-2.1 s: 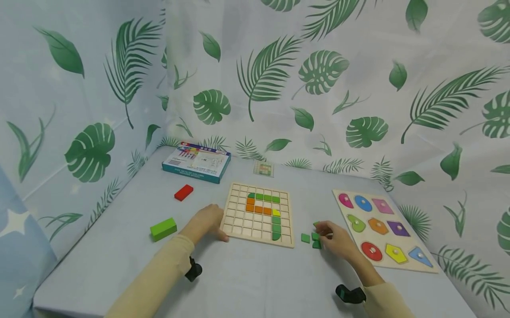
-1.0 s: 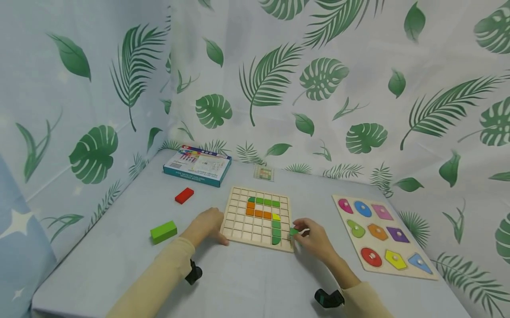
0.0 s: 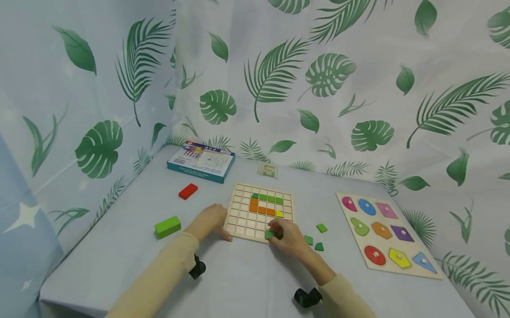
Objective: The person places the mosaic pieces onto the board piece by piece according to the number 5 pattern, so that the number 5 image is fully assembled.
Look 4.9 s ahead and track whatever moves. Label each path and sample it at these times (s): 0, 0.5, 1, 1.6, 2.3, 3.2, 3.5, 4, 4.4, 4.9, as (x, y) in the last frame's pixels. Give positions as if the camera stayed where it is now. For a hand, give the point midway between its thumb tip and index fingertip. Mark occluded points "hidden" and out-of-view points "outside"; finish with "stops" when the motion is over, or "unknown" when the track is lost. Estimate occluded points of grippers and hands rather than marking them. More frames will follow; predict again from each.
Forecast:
dark green square tile: (308, 239) (308, 239) hidden hidden (310, 242) (283, 230) (273, 231) (262, 234) stops
right hand: (277, 232) (278, 231) (294, 227) (312, 233) (318, 238) (294, 222) (284, 224) (272, 228) (269, 228) (277, 225)

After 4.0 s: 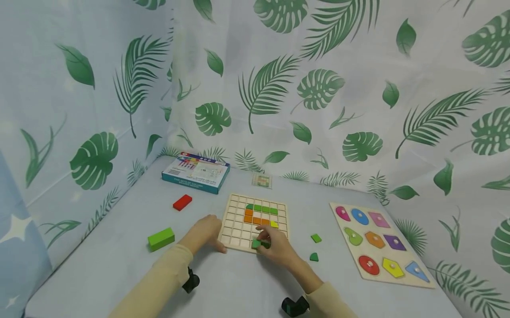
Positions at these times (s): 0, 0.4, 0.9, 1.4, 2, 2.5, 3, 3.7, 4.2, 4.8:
dark green quarter-circle tile: (314, 257) (314, 257) (314, 257) (314, 257) hidden hidden (305, 251) (284, 239) (267, 240) (252, 240)
right hand: (266, 237) (263, 237) (271, 234) (290, 235) (312, 244) (319, 249) (314, 248) (294, 236) (276, 236) (261, 236)

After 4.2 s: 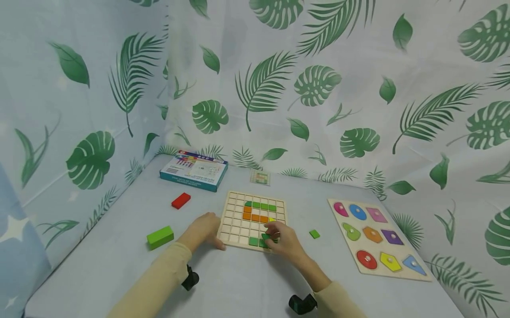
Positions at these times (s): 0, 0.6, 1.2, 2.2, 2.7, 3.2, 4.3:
dark green quarter-circle tile: (265, 237) (251, 237) (243, 238) stops
light green square tile: (314, 234) (314, 234) (314, 234) (314, 234) (314, 234) (314, 233) (285, 223)
right hand: (274, 233) (259, 233) (251, 234) (294, 221) (314, 225) (322, 229) (294, 219)

